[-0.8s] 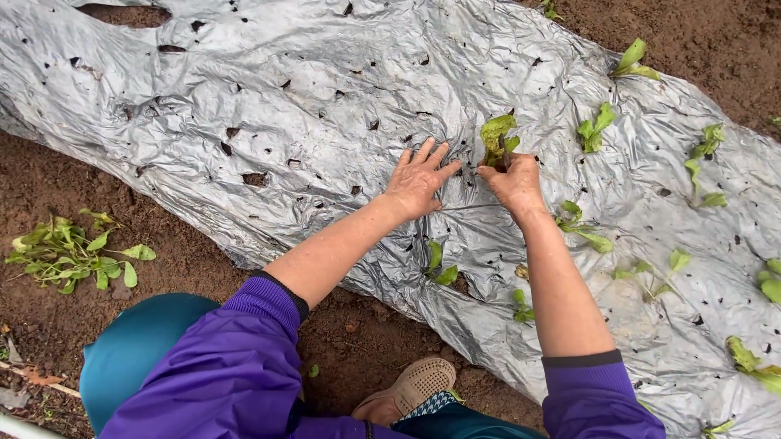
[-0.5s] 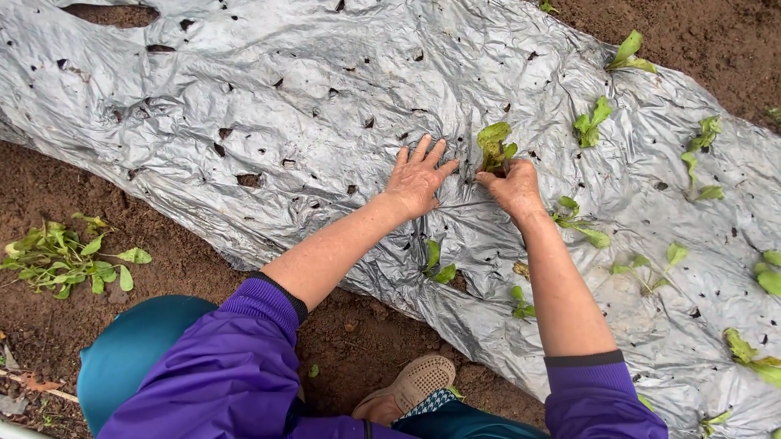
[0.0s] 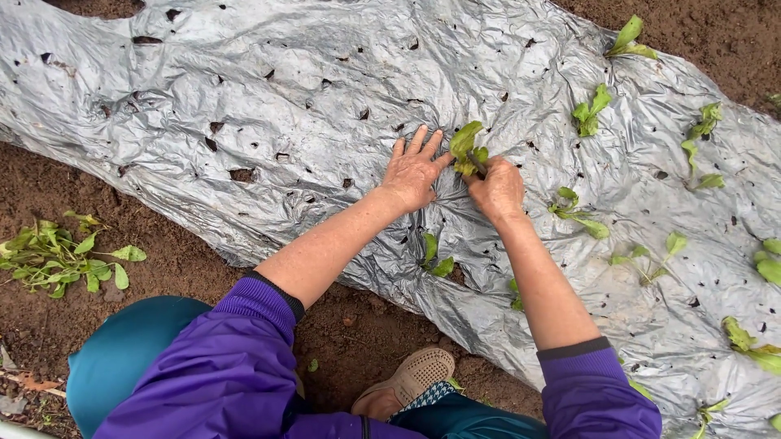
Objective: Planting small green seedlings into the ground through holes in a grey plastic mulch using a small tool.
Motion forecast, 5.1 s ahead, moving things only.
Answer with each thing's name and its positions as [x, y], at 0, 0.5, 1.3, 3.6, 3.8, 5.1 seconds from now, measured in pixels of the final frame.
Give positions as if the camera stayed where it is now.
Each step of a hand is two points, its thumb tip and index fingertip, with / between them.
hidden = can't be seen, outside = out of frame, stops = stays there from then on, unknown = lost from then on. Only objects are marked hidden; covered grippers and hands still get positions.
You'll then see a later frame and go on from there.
seedling with broad green and yellowed leaves: [467, 150] [471, 158] [470, 170] stops
thin dark stick tool: hidden hidden [486, 169] hidden [473, 181] [594, 77]
small wilted dark green seedling: hidden hidden hidden [14, 247] [70, 205] hidden
left hand: [431, 198]/[449, 156] [443, 188]/[456, 161] [441, 190]/[462, 164] outside/[9, 237] [38, 194]/[61, 185] [456, 97]/[459, 70]
right hand: [467, 178]/[473, 173] [473, 180]/[474, 173] [488, 191]/[478, 186] [474, 149]/[468, 145] [461, 172]/[453, 167] [600, 59]/[585, 70]

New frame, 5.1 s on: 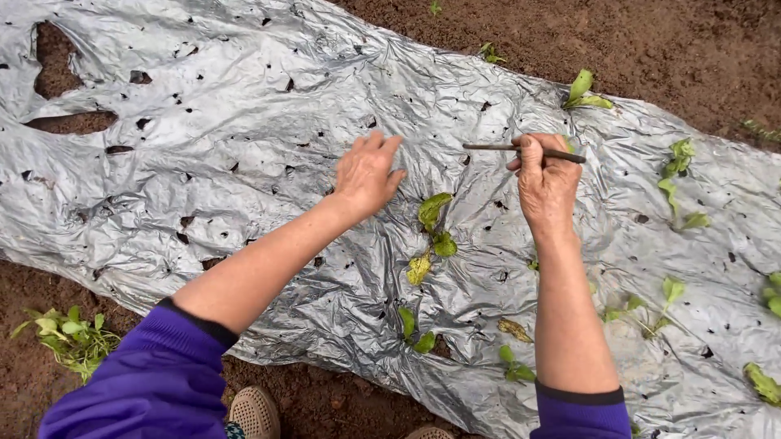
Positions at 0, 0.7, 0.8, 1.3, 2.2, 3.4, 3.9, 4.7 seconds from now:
thin dark stick tool: [525, 149] [500, 135] [496, 131] [480, 117] [523, 129] [511, 201] [512, 202] [504, 167]
left hand: [399, 174]/[400, 148] [447, 181]/[451, 133] [447, 182]/[453, 133] [445, 182]/[451, 132] [444, 182]/[452, 132] [453, 127]/[454, 122] [449, 132]/[455, 129] [456, 165]/[438, 98]
right hand: [526, 133]/[516, 142] [495, 122]/[489, 130] [488, 118]/[486, 126] [470, 109]/[471, 119] [525, 106]/[510, 123] [503, 168]/[503, 190] [505, 165]/[503, 187] [493, 163]/[495, 159]

